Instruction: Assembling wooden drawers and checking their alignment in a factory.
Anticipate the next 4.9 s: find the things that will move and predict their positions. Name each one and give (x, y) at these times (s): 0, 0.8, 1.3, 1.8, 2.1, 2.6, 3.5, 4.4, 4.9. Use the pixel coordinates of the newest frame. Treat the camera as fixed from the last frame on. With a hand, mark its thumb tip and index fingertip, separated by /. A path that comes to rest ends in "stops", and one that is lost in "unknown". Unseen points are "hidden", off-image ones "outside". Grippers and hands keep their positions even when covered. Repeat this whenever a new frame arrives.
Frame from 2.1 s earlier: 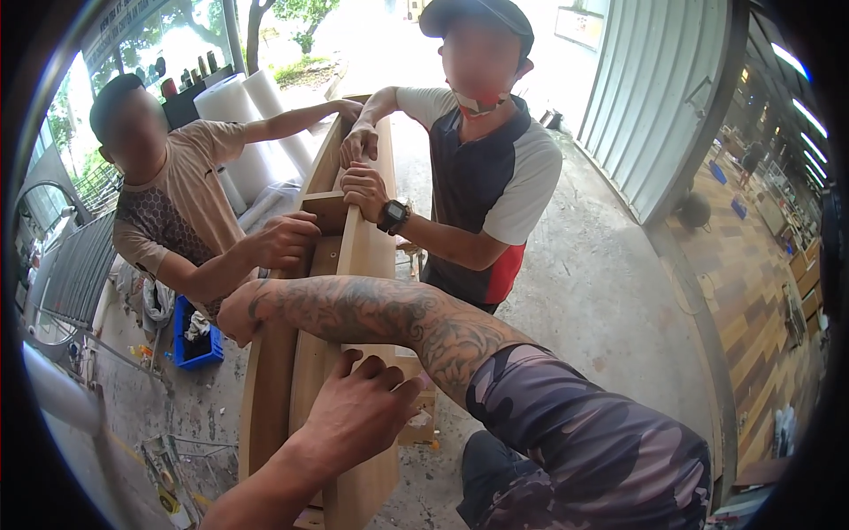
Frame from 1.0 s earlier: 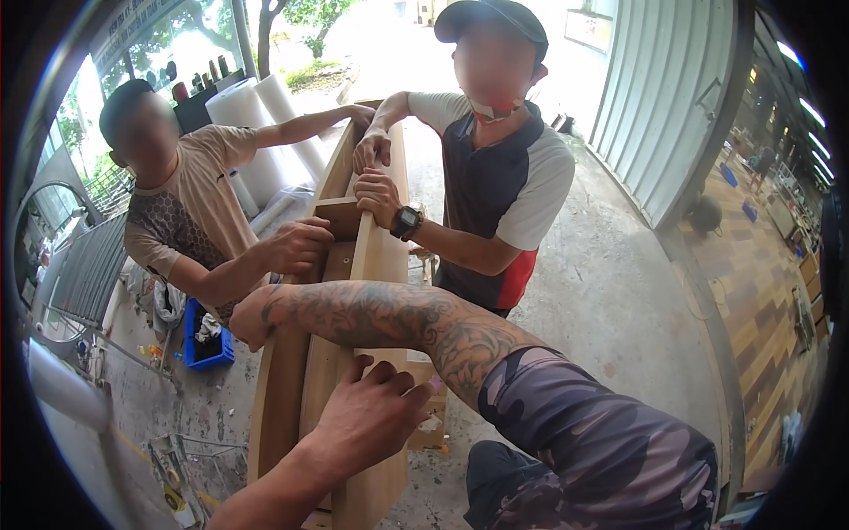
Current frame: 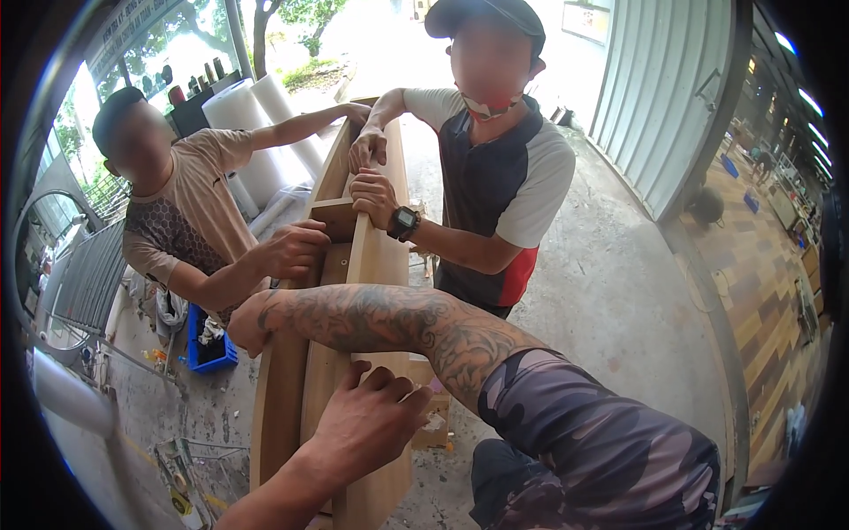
left hand: (418, 421)/(428, 386) (418, 423)/(428, 388) (418, 424)/(428, 389) (420, 423)/(430, 388) (412, 428)/(420, 394) (419, 424)/(428, 384) (413, 428)/(420, 396) (422, 429)/(422, 402) (211, 445)/(211, 416)
right hand: (254, 354)/(259, 345) (255, 354)/(260, 344) (254, 351)/(258, 342) (256, 352)/(260, 343) (250, 360)/(255, 351) (256, 353)/(261, 344) (252, 356)/(256, 350) (245, 340)/(244, 335) (342, 372)/(334, 359)

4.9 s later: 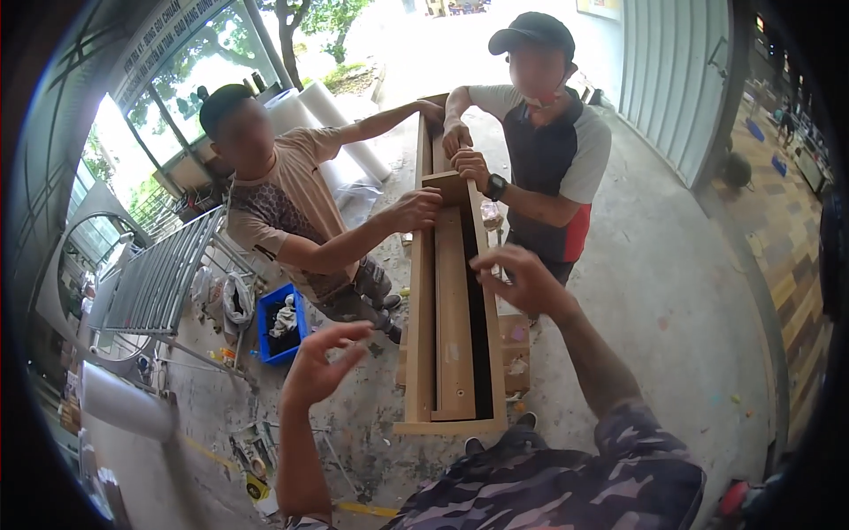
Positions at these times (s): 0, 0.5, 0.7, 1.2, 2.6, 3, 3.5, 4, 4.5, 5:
left hand: (373, 357)/(378, 328) (451, 351)/(453, 317) (453, 355)/(453, 316) (442, 337)/(438, 295) (432, 317)/(435, 297) (424, 315)/(423, 299) (436, 316)/(435, 297) (451, 312)/(446, 304) (437, 308)/(430, 297) (444, 317)/(441, 312)
right hand: (483, 276)/(477, 267) (575, 393)/(570, 387) (582, 355)/(578, 348) (575, 349)/(570, 345) (644, 412)/(635, 403) (631, 452)/(621, 414) (637, 444)/(619, 415) (635, 436)/(621, 407) (625, 371)/(615, 354) (514, 392)/(499, 380)

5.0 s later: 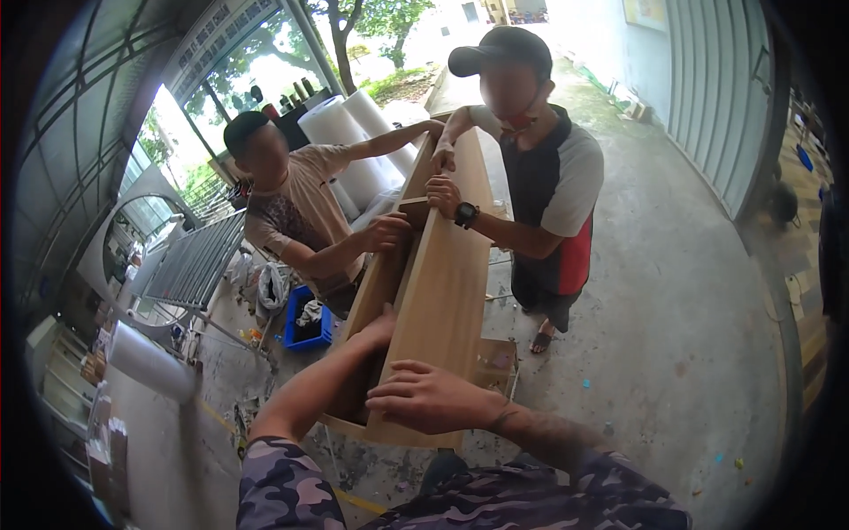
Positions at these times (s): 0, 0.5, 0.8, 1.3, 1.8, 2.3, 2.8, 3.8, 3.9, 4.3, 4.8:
shallow wooden drawer: (389, 311) (344, 338) (352, 332) (334, 332) (326, 325) (295, 316) (338, 325) (299, 321) (303, 319) stops
left hand: (409, 331)/(412, 326) (401, 340)/(416, 329) (419, 324)/(428, 320) (410, 360)/(427, 342) (413, 319)/(425, 312) (396, 245)/(411, 230) (438, 258)/(452, 247) (411, 285)/(420, 277) (410, 284)/(419, 275) (413, 285)/(426, 275) (417, 280)/(428, 273)
right hand: (390, 417)/(373, 401) (353, 417)/(365, 416) (345, 415)/(353, 411) (349, 414)/(354, 411) (266, 342)/(276, 336) (314, 339)/(317, 334) (343, 336)/(343, 334) (332, 339)/(334, 333) (328, 340)/(332, 333) (331, 338)/(332, 334) (335, 330)/(336, 319)

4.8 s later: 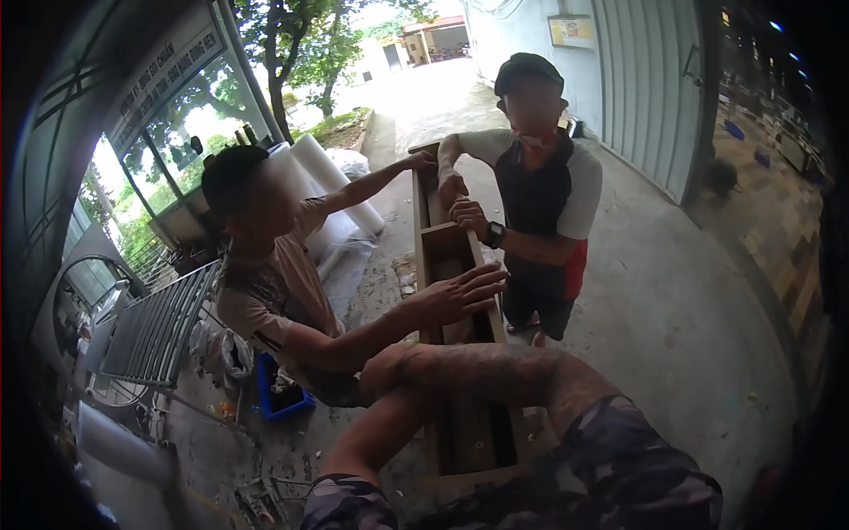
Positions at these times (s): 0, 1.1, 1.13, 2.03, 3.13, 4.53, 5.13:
shallow wooden drawer: (462, 347) (464, 366) (466, 365) (456, 379) (447, 335) (339, 411) hidden
left hand: (487, 303)/(510, 290) (499, 355)/(499, 336) (499, 356)/(495, 340) (488, 352)/(472, 353) (491, 323)/(474, 324) (72, 211)/(139, 222) unknown
right hand: (393, 380)/(388, 368) (573, 418)/(571, 412) (580, 429)/(578, 423) (605, 446)/(603, 442) (480, 420)/(485, 365) unknown

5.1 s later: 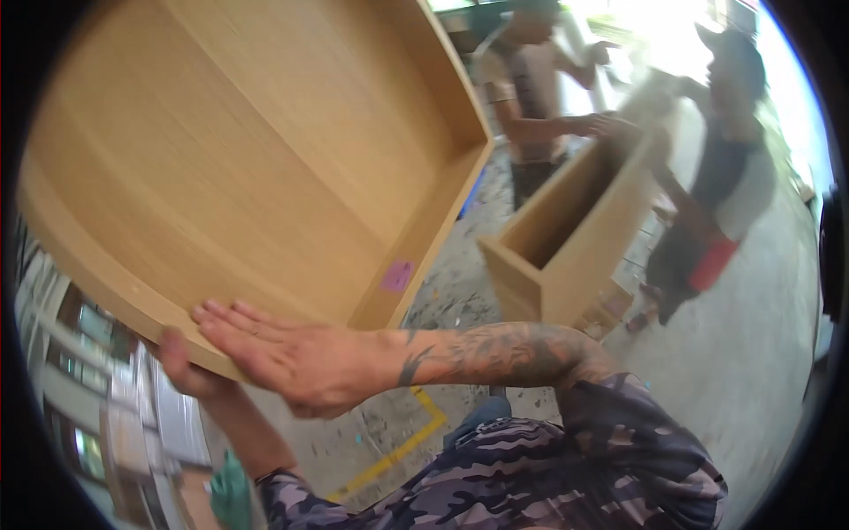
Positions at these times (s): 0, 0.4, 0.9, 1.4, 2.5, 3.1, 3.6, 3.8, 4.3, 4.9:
shallow wooden drawer: (252, 166) (161, 358) (169, 355) (188, 315) (426, 202) (451, 202) (497, 203) (520, 213) (533, 199) (529, 190)
left hand: (165, 336)/(167, 288) (208, 459)/(187, 430) (207, 457)/(185, 438) (231, 469)/(214, 460) (322, 284)/(335, 260) (347, 228)/(371, 221) (405, 186)/(430, 192) (438, 177)/(459, 186) (490, 166)/(509, 182) (488, 160)/(508, 179)
right hand: (285, 387)/(213, 320) (281, 424)/(233, 425) (226, 269)/(200, 260) (279, 312)/(280, 300) (473, 305)/(484, 296) (406, 286)/(435, 286) (429, 325)/(453, 315) (458, 339)/(467, 321) (448, 312)/(455, 288) (436, 307)/(450, 287)

